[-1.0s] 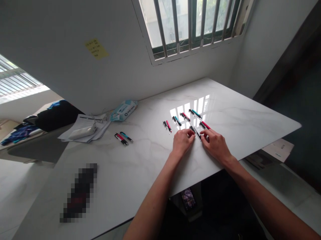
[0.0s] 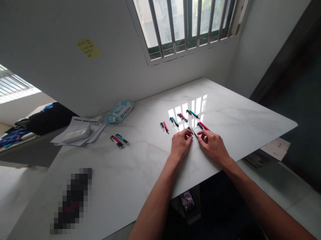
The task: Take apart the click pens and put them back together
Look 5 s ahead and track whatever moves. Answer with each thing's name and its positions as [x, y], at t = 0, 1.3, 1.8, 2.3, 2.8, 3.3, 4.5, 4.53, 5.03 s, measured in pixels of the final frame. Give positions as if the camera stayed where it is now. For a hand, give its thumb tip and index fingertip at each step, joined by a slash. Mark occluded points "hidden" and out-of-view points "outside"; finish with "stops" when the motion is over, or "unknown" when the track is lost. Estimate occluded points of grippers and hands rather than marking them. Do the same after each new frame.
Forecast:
teal click pen (barrel): [122, 139] hidden [122, 141] [140, 136] [144, 140] [143, 141] [148, 145] [148, 145] [145, 137]
left hand: [192, 137]/[194, 135] [128, 142]/[134, 137] [124, 141]/[128, 140] [146, 135]/[148, 130] [152, 137]/[154, 134] [150, 136]/[152, 134] [152, 136]/[158, 141] [152, 136]/[158, 141] [151, 136]/[155, 131]
right hand: [199, 137]/[198, 136] [198, 140]/[197, 137] [200, 137]/[198, 136] [156, 139]/[161, 137] [149, 128]/[162, 135] [149, 132]/[155, 134] [151, 133]/[155, 129] [153, 132]/[156, 129] [180, 132]/[177, 133]

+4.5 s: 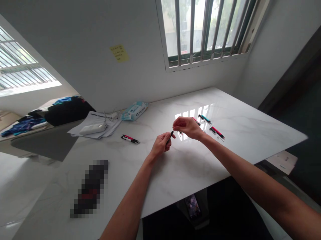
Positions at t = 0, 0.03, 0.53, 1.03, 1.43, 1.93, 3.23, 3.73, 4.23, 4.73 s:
teal click pen (barrel): [169, 139] [169, 140] [166, 132] [164, 135] [167, 138] stops
left hand: [171, 132]/[174, 138] [171, 132]/[174, 138] [170, 132]/[172, 129] [170, 135]/[167, 139] [172, 141]/[167, 145] [173, 140]/[170, 143] [176, 139]/[174, 140] [177, 140]/[170, 140] [177, 141]/[168, 141] [178, 141]/[168, 141]
right hand: [172, 129]/[174, 126] [174, 128]/[176, 126] [194, 133]/[191, 134] [180, 133]/[185, 133] [159, 133]/[172, 138] [165, 135]/[168, 136] [167, 134]/[163, 123] [168, 133]/[164, 123] [167, 130]/[165, 122] [173, 110]/[172, 105]

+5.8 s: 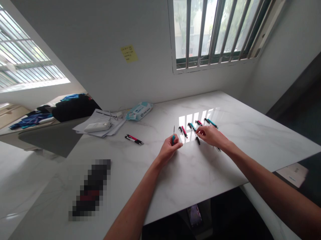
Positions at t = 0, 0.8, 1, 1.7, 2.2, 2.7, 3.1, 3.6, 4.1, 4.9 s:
teal click pen (barrel): [173, 139] [171, 138] [170, 138] [174, 140] [177, 143] [189, 137] [191, 138] [189, 136] [195, 139] [196, 138]
thin pen ink refill: [174, 131] [192, 136] [190, 145] [204, 141] [206, 142] [211, 142] [212, 144] stops
left hand: [184, 144]/[174, 144] [183, 138]/[182, 137] [183, 137]/[181, 136] [184, 143]/[181, 143] [185, 146]/[184, 147] [193, 142]/[192, 142] [193, 142]/[193, 143] [191, 140]/[191, 141] [196, 144]/[195, 145] [200, 139]/[199, 141]
right hand: [198, 134]/[196, 136] [190, 132]/[188, 132] [186, 143]/[184, 143] [204, 142]/[202, 143] [206, 146]/[204, 147] [207, 150]/[205, 151] stops

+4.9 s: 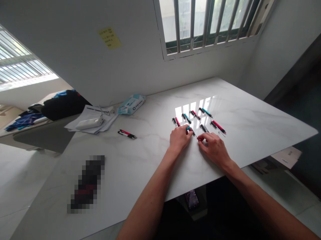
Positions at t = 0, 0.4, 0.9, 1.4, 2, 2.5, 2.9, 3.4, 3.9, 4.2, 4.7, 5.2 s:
teal click pen (barrel): [189, 129] [193, 129] [196, 126] [201, 122] [205, 120] [203, 129] [197, 133] [196, 133] [198, 136] [191, 132] stops
left hand: [192, 131]/[192, 132] [195, 120]/[206, 121] [193, 120]/[191, 122] [200, 127]/[197, 126] [197, 128]/[194, 125] [191, 129]/[191, 128] [192, 137]/[194, 137] [193, 137]/[196, 137] [194, 138]/[196, 136] [174, 129]/[177, 127] [133, 135]/[135, 132] [130, 138]/[134, 135]
right hand: [200, 141]/[198, 141] [196, 137]/[200, 132] [202, 127]/[204, 124] [206, 118]/[206, 116] [209, 124]/[214, 124] [206, 132]/[207, 131] [201, 135]/[202, 135] [199, 134]/[200, 136] [201, 133]/[197, 133] [203, 130]/[200, 130] [183, 114]/[177, 112] [168, 122]/[163, 122]

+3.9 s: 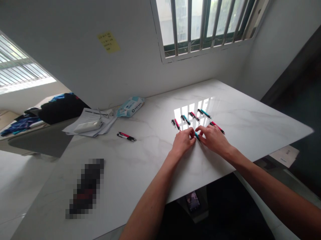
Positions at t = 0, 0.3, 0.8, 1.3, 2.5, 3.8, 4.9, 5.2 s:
teal click pen (barrel): [197, 137] [191, 133] stops
red click pen (barrel): [127, 136] [127, 136] [129, 137] [129, 139] [158, 132] [153, 136] [162, 138] [162, 138]
left hand: [193, 139]/[196, 137] [174, 130]/[176, 129] [133, 137]/[135, 134] [130, 140]/[133, 137] [163, 133]/[161, 132] [159, 130]/[163, 133] [169, 146]/[165, 144] [169, 146]/[163, 145]
right hand: [201, 134]/[197, 134] [202, 131]/[199, 131] [182, 116]/[177, 114] [168, 124]/[162, 124] [161, 126]/[171, 133] [172, 119]/[170, 119] [159, 138]/[175, 135] [159, 138]/[171, 136]

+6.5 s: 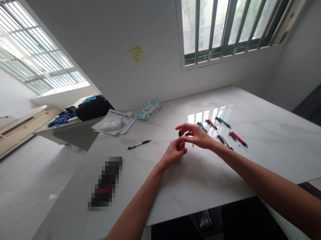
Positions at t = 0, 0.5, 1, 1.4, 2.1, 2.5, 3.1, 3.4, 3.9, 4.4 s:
black pen grip section: hidden hidden [180, 130] [195, 127] [194, 148] [194, 148] [193, 145] [194, 147] [195, 149] [195, 149]
thin pen ink refill: hidden hidden [181, 137] [181, 136] [180, 135] [179, 133] [178, 132] [178, 132] [185, 136] [189, 141]
left hand: [187, 150]/[178, 148] [186, 151]/[179, 148] [187, 152]/[178, 149] [186, 151]/[178, 149] [185, 149]/[177, 148] [183, 146]/[178, 146] [183, 146]/[177, 146] [186, 146]/[178, 146] [192, 150]/[182, 150] [189, 141]/[187, 139]
right hand: [180, 139]/[175, 130] [178, 140]/[176, 133] [181, 133]/[180, 126] [193, 131]/[192, 124] [200, 144]/[194, 142] [195, 153]/[186, 138] [195, 151]/[186, 137] [189, 147]/[184, 138] [183, 138]/[182, 140] [190, 143]/[188, 143]

